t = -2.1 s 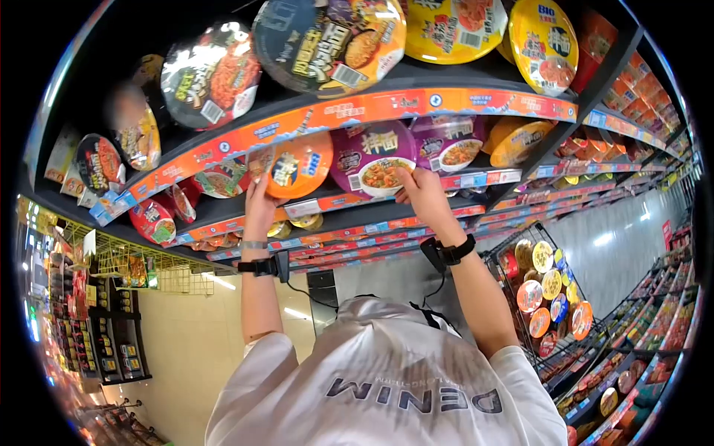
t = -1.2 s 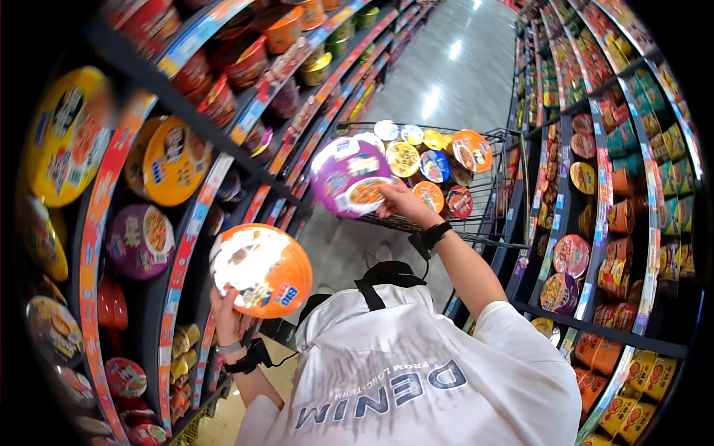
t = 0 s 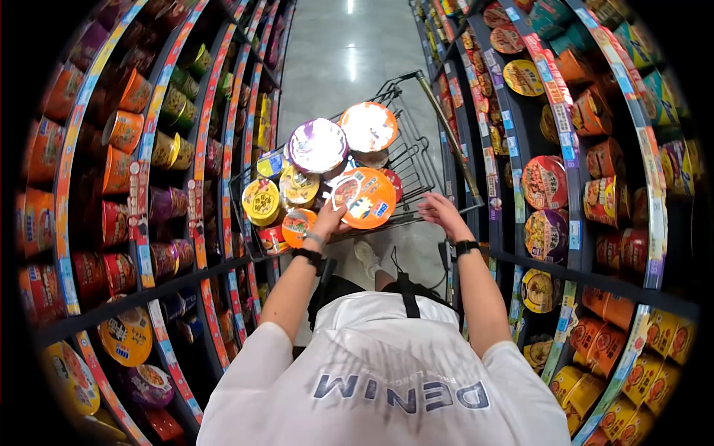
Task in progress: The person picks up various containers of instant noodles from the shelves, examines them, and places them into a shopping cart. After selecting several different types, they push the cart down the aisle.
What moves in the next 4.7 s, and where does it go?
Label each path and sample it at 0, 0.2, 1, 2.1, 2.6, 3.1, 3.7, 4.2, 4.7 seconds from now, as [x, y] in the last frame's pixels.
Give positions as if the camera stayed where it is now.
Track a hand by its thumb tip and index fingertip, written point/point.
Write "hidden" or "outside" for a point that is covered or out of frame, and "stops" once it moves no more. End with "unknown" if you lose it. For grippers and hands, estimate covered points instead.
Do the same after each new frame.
orange noodle bowl: [364, 197] [384, 183] stops
purple noodle bowl: [148, 386] [148, 386] [148, 386] [160, 417] [182, 403] [215, 297] [278, 180] [368, 127] [371, 122]
golden yellow noodle bowl: [125, 334] [125, 334] [125, 334] [136, 376] [203, 298] [335, 201] stops
left hand: [344, 204]/[344, 200] [371, 191]/[369, 185] [189, 374]/[184, 363] [170, 425]/[167, 420] [189, 413]/[186, 407] [212, 319]/[214, 319] [265, 200]/[265, 203] [354, 147]/[354, 149] [315, 189]/[320, 186]
right hand: [428, 194]/[422, 194] [458, 217]/[452, 215] [206, 286]/[206, 285] [128, 390]/[122, 387] [206, 288]/[212, 283] [358, 208]/[360, 210] [390, 196]/[388, 198] [432, 208]/[427, 208] [431, 209]/[427, 220]

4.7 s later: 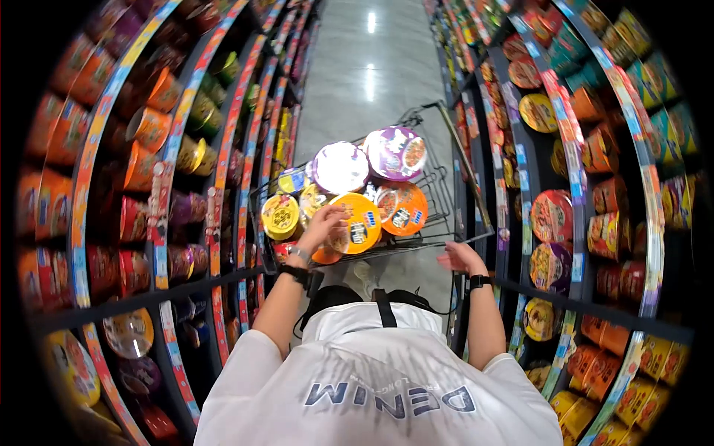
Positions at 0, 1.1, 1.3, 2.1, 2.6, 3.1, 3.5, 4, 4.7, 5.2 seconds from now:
red and green noodle bowl: outside outside outside [193, 437] [248, 307] [412, 209] [414, 201] stops
left hand: [339, 211]/[343, 209] outside outside outside [210, 378]/[214, 365] [226, 312]/[231, 299] [234, 302]/[237, 290] [217, 352]/[220, 341] outside outside
right hand: [444, 238]/[440, 248] [188, 397]/[188, 395] [193, 422]/[193, 420] [208, 435]/[196, 419] [269, 309]/[269, 299] [423, 217]/[418, 217] [439, 218]/[426, 219] [379, 225]/[372, 237] [204, 441]/[211, 440] outside

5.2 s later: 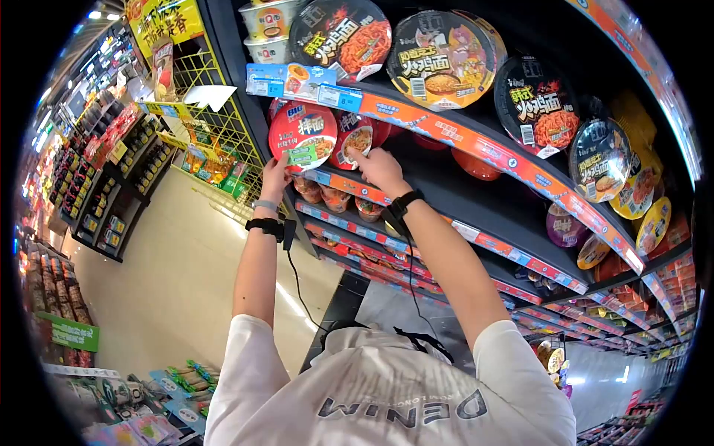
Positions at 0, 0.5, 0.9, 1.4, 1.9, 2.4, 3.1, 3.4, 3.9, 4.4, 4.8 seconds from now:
red and green noodle bowl: [303, 135] [305, 145] [366, 172] [494, 247] [559, 325] [561, 363] [546, 415] stops
red and green noodle bowl: [354, 139] [376, 149] [462, 208] [558, 313] [568, 402] stops
black wire shopping cart: [547, 359] [547, 359] [547, 359] [547, 359] [547, 359] [547, 359] [547, 359] [546, 407] [554, 397] [538, 379] [538, 379]
left hand: [284, 149]/[286, 151] [286, 169]/[290, 168] [338, 190]/[343, 190] [464, 244]/[464, 241] [542, 316]/[541, 319] [552, 351]/[549, 354] [545, 402]/[543, 403] [554, 383]/[552, 380] [524, 285]/[518, 297] [373, 262]/[374, 281] [302, 232]/[306, 247]
right hand: [350, 152]/[365, 167] [389, 169]/[399, 182] [472, 235]/[457, 239] [555, 337]/[541, 340] [564, 408]/[560, 404] [556, 405]/[552, 404] outside [537, 426]/[532, 434] [551, 369]/[549, 378] [529, 296]/[530, 308] [458, 256]/[463, 268]

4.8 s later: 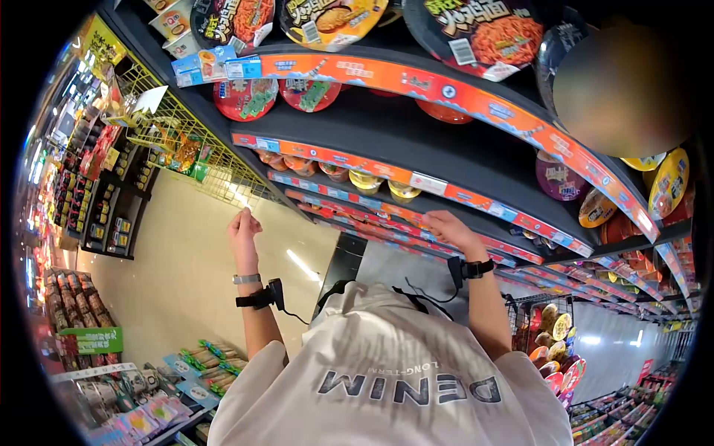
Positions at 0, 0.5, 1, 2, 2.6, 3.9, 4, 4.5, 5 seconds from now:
bright yellow noodle cup: [366, 182] [366, 182] [360, 204] [457, 263] [549, 304] [547, 316] stops
pale yellow noodle cup: [404, 190] [402, 192] [405, 214] [485, 298] [548, 346] [548, 351] [550, 352] [549, 337] [549, 337]
black wire shopping cart: [543, 343] [543, 343] [543, 343] [543, 343] [543, 343] [543, 343] [543, 343] [543, 370] [533, 368]
left hand: [247, 206]/[254, 220] [356, 181]/[347, 161] [367, 213]/[349, 178] [481, 250]/[485, 251] [564, 332]/[579, 310] [556, 294]/[564, 283] [544, 286]/[549, 275] [537, 292]/[539, 286] [555, 302]/[556, 296]
right hand: [423, 213]/[431, 227] [395, 192]/[406, 180] [392, 218]/[417, 197] [516, 311]/[512, 293] [571, 365]/[573, 356] [570, 365]/[578, 368] [574, 367]/[580, 371] [535, 443]/outside outside

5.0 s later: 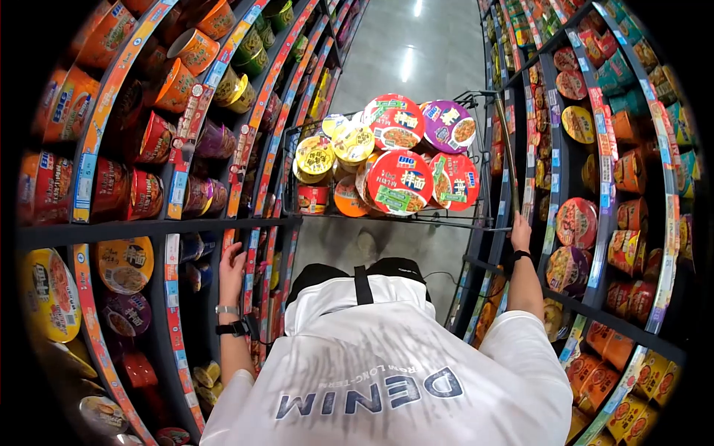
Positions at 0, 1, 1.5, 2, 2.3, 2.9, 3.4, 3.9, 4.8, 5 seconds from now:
black wire shopping cart: [390, 165] [387, 199] [381, 233] [365, 293] [345, 323] [308, 352] [286, 372] [275, 385] [287, 408] [287, 408]
left hand: [243, 251]/[241, 242] [254, 366]/[254, 358] [271, 399]/[270, 392] [289, 428]/[288, 422] [284, 436]/[283, 430] outside outside outside outside outside
right hand: [517, 209]/[515, 218] [479, 288]/[471, 291] [434, 332]/[431, 335] [376, 382]/[375, 386] [354, 406]/[358, 400] [320, 418]/[325, 411] [309, 423]/[322, 417] [293, 424]/[305, 417] outside outside

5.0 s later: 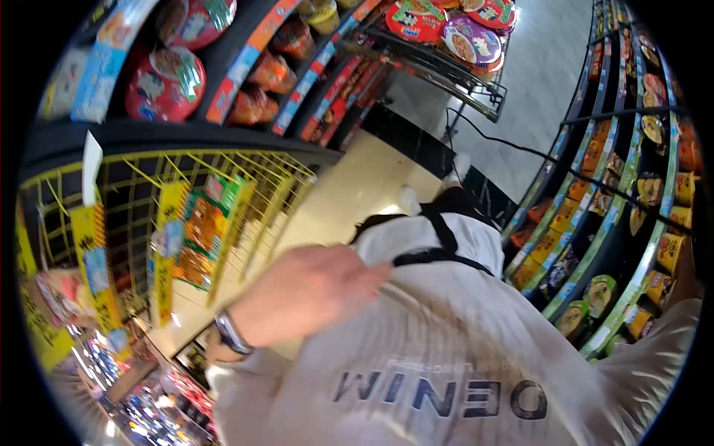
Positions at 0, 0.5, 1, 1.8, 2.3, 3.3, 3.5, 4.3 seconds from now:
left hand: [360, 291]/[377, 267] [443, 236]/[464, 216] [584, 279]/[587, 252] [610, 235]/[623, 203] [331, 338]/[411, 259] outside outside/[337, 441] [285, 391]/[265, 372]
right hand: [650, 216]/[621, 160] [483, 333]/[475, 308] [440, 339]/[431, 317] [508, 121]/[514, 121] [488, 119]/[498, 116] [498, 295]/[493, 231] [480, 292]/[477, 223] [633, 406]/[694, 258]

